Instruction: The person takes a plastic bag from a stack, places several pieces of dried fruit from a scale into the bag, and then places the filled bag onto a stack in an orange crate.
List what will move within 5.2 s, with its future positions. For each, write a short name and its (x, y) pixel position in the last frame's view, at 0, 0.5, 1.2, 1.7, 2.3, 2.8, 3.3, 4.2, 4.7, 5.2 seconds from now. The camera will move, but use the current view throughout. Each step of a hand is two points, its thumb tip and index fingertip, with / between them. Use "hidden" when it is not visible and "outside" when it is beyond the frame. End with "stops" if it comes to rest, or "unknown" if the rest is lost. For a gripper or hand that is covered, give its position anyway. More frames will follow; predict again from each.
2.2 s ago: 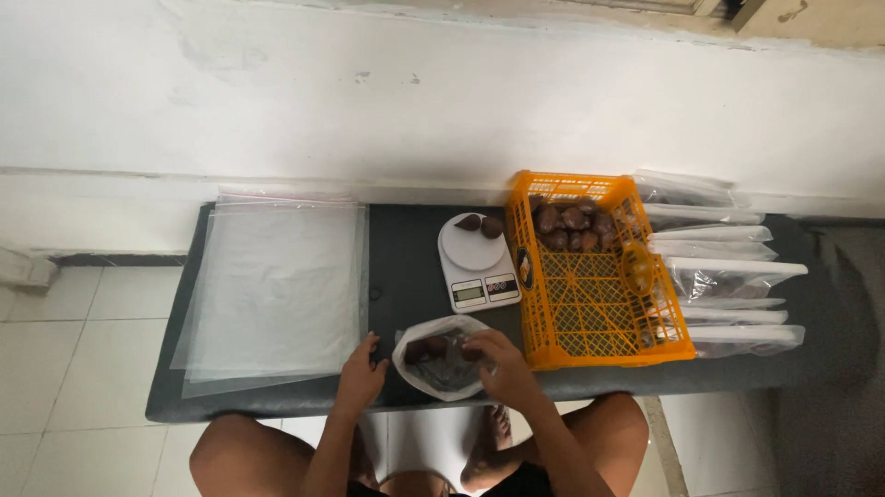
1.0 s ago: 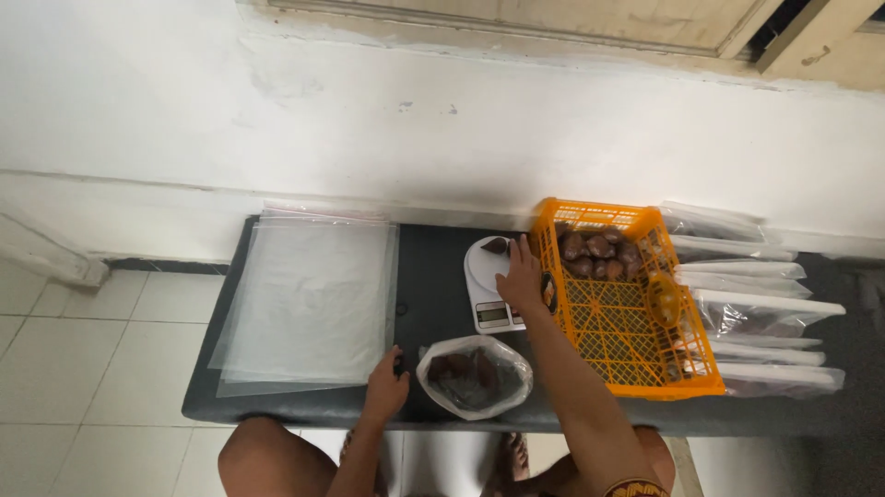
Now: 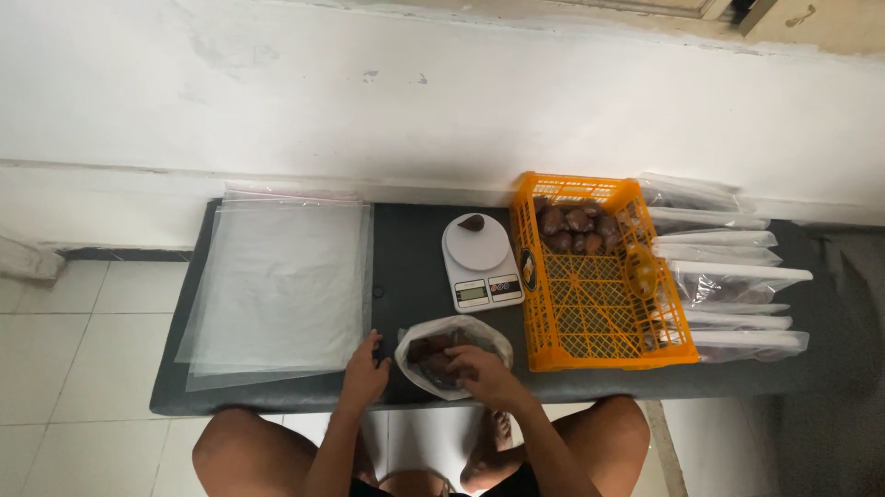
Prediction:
clear plastic zip bag: (451, 356) (451, 356) (451, 356) (451, 356) (456, 358) (457, 361) (440, 357) (441, 354) (433, 351) (446, 360)
pointed dark brown fruit: (472, 222) (472, 222) (479, 258) (468, 352) (463, 365) hidden hidden hidden hidden hidden
left hand: (388, 359)/(377, 331) (386, 358)/(375, 330) (385, 357)/(377, 331) (388, 350)/(385, 335) (401, 357)/(402, 349) (421, 371)/(419, 358) (360, 350)/(366, 340) (364, 350)/(362, 347) (376, 337)/(381, 338) (365, 355)/(370, 349)
right hand: (463, 384)/(449, 373) (475, 269)/(483, 239) (477, 263)/(483, 249) (480, 356)/(469, 342) (509, 356)/(507, 338) (504, 356)/(499, 357) (524, 349)/(522, 340) (525, 339)/(524, 334) (504, 344)/(504, 330) (513, 353)/(525, 339)

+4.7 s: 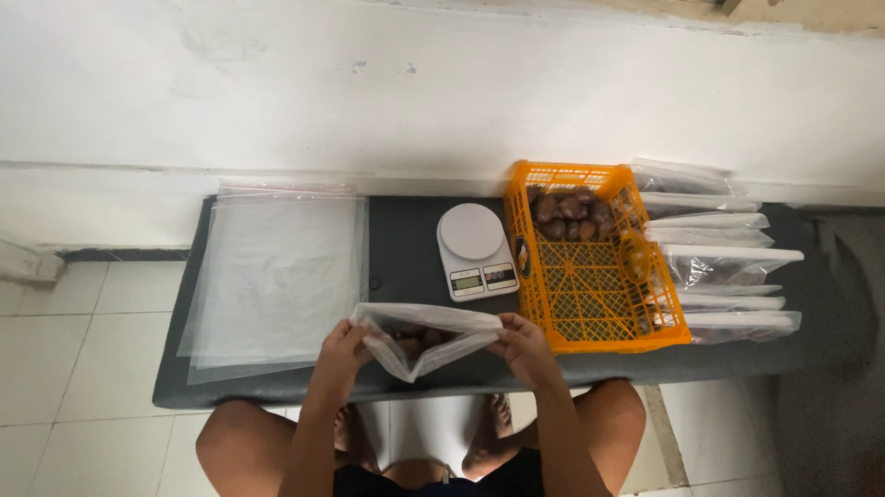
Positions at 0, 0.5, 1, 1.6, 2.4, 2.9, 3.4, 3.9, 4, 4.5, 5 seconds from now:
clear plastic zip bag: (426, 338) (438, 346) (411, 272) (389, 265) (391, 267) (392, 276) (389, 277) (394, 283) (396, 285) (397, 288) (399, 295)
left hand: (369, 325)/(375, 326) (358, 343)/(363, 337) (314, 270)/(320, 261) (328, 322)/(324, 303) (321, 305)/(321, 298) (324, 326)/(324, 315) (330, 329)/(323, 312) (343, 322)/(337, 317) (328, 325)/(330, 323) (332, 343)/(333, 331) (340, 352)/(337, 346)
right hand: (496, 331)/(496, 317) (504, 339)/(516, 325) (501, 251)/(491, 230) (457, 299)/(452, 277) (464, 283)/(464, 276) (467, 303)/(467, 293) (457, 314)/(453, 296) (451, 308)/(458, 298) (471, 306)/(470, 298) (474, 320)/(467, 308) (472, 332)/(474, 329)

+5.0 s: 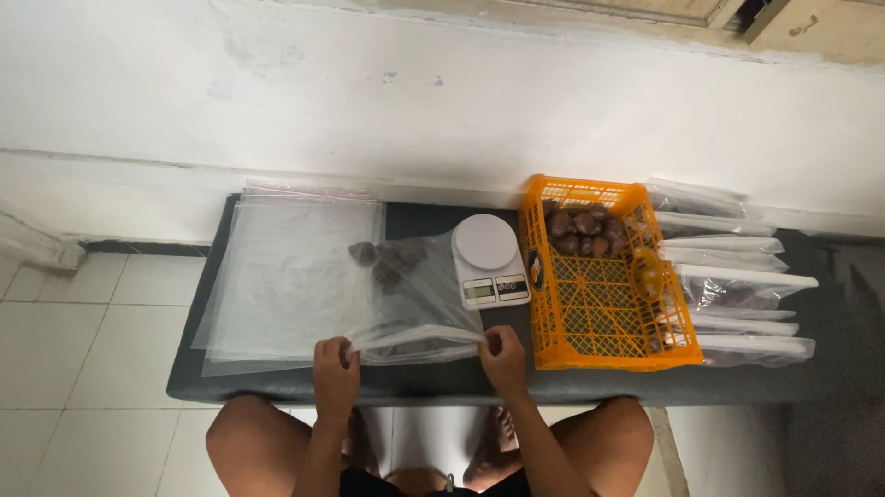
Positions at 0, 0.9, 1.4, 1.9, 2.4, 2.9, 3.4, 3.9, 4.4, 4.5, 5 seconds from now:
clear plastic zip bag: (413, 300) (413, 306) (414, 309) (418, 316) (419, 316) (420, 319) (425, 320) (421, 312) (420, 321) (419, 321) (423, 329)
left hand: (354, 353)/(350, 347) (340, 356)/(352, 349) (349, 375)/(358, 358) (363, 374)/(359, 376) (361, 374)/(357, 379) (363, 379)/(359, 379) (384, 380)/(384, 364) (339, 364)/(341, 361) (346, 380)/(350, 365) (342, 381)/(346, 365) (375, 384)/(373, 379)
right hand: (484, 341)/(486, 337) (485, 356)/(478, 342) (476, 355)/(476, 354) (476, 355)/(479, 357) (478, 353)/(482, 356) (478, 354)/(482, 355) (484, 353)/(487, 352) (502, 350)/(499, 347) (495, 366)/(491, 354) (492, 369)/(488, 357) (481, 374)/(476, 368)

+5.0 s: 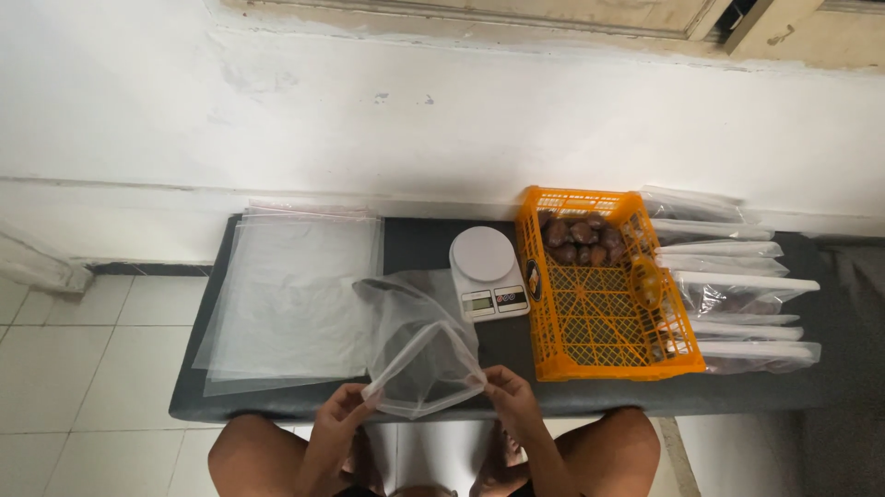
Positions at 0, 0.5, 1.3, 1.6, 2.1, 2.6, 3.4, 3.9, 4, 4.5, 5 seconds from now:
clear plastic zip bag: (422, 342) (424, 338) (425, 350) (427, 350) (431, 353) (434, 352) (431, 317) (420, 257) (419, 236) (396, 306) (391, 304)
left hand: (375, 399)/(373, 393) (340, 400)/(342, 403) (345, 416)/(355, 394) (345, 414)/(348, 403) (375, 418)/(367, 420) (384, 420)/(372, 426) (312, 316)/(309, 299) (292, 210)/(300, 209) (286, 209)/(292, 204) (332, 405)/(330, 408) (374, 352)/(366, 332)
right hand: (480, 386)/(476, 380) (507, 370)/(509, 369) (499, 387)/(496, 379) (511, 386)/(513, 381) (507, 391)/(512, 392) (507, 374)/(519, 374) (553, 292)/(552, 284) (538, 201)/(537, 191) (540, 197)/(539, 189) (476, 396)/(472, 394) (435, 346)/(434, 338)

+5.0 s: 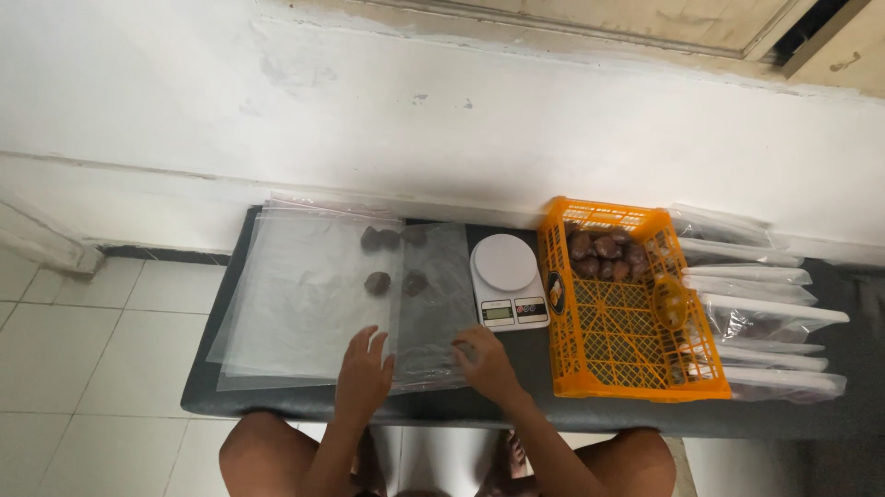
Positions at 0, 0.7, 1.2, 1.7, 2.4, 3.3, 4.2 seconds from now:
left hand: (392, 355)/(384, 333) (381, 303)/(381, 285) (392, 284)/(384, 262) (402, 284)/(391, 255) (406, 286)/(394, 256) (415, 291)/(404, 261) (395, 360)/(373, 323)
right hand: (455, 352)/(454, 344) (414, 296)/(424, 269) (412, 284)/(424, 266) (429, 275)/(440, 243) (417, 278)/(416, 260) (416, 292)/(416, 261) (423, 359)/(431, 325)

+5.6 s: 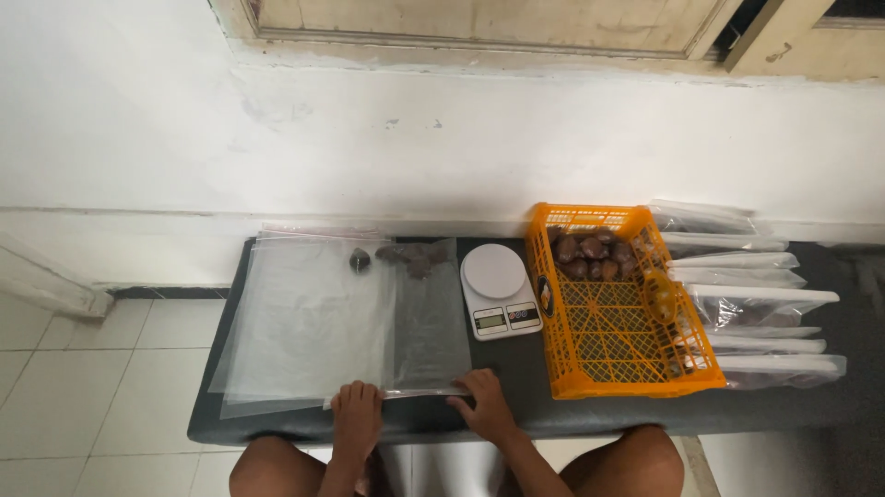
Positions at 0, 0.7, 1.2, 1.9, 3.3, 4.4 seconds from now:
left hand: (381, 393)/(375, 397) (356, 377)/(341, 384) (447, 387)/(442, 379) (417, 381)/(417, 376) (371, 382)/(377, 376) (352, 408)/(362, 380)
right hand: (447, 400)/(453, 383) (457, 374)/(457, 374) (462, 377)/(458, 369) (463, 375)/(458, 365) (443, 378)/(433, 372) (443, 384)/(439, 375)

